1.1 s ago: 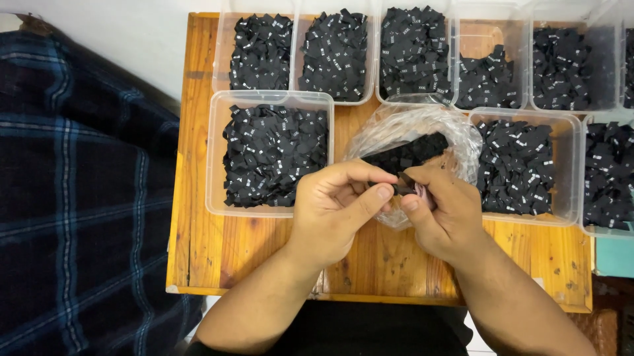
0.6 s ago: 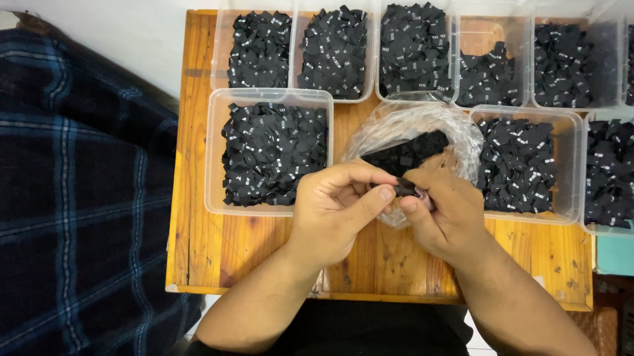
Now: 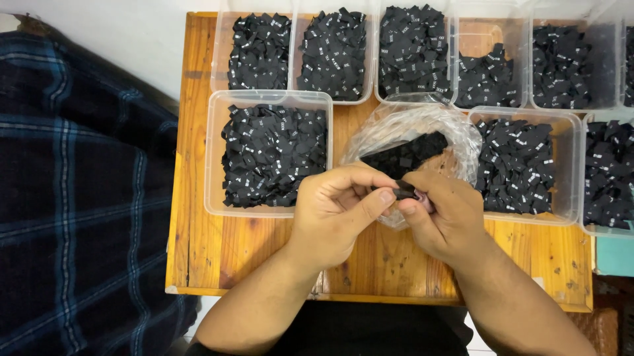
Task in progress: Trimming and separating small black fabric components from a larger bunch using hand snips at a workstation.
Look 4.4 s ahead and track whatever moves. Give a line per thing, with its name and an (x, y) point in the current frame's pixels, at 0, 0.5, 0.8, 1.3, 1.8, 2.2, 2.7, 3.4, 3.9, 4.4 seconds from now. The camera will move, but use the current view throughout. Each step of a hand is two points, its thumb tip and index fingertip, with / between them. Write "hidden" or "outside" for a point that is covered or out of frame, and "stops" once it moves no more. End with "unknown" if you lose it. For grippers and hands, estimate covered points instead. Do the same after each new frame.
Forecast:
small black fabric label: (395, 191) (396, 191) (395, 189) (395, 186) (382, 171) (384, 173) (387, 177) (388, 179) (388, 178) (381, 171)
left hand: (392, 193)/(394, 182) (392, 193)/(395, 183) (391, 191)/(393, 182) (394, 190)/(395, 178) (379, 177)/(378, 159) (375, 173)/(377, 160) (379, 176)/(383, 165) (383, 177)/(384, 166) (382, 177)/(383, 167) (377, 177)/(377, 161)
right hand: (401, 199)/(400, 184) (400, 202)/(401, 185) (398, 199)/(400, 185) (402, 196)/(401, 188) (414, 184)/(405, 187) (400, 188)/(400, 190) (400, 188)/(398, 190) (400, 189)/(398, 193) (401, 189)/(396, 194) (404, 185)/(393, 201)

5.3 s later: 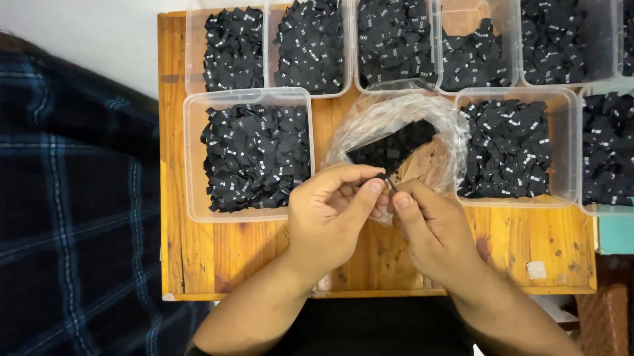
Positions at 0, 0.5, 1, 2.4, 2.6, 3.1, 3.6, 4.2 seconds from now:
pink-handled thread snips: (402, 202) (401, 201) (401, 201) (413, 215) (425, 206) (435, 178) (448, 176) (441, 184)
small black fabric label: (382, 178) (382, 177) (381, 176) (383, 171) (383, 171) (388, 177) (401, 171) (398, 179)
right hand: (404, 192)/(385, 212) (404, 192)/(386, 217) (405, 191)/(387, 217) (415, 182)/(395, 212) (421, 186)/(399, 197) (399, 179)/(397, 172) (419, 168)/(415, 166) (413, 179)/(403, 173)

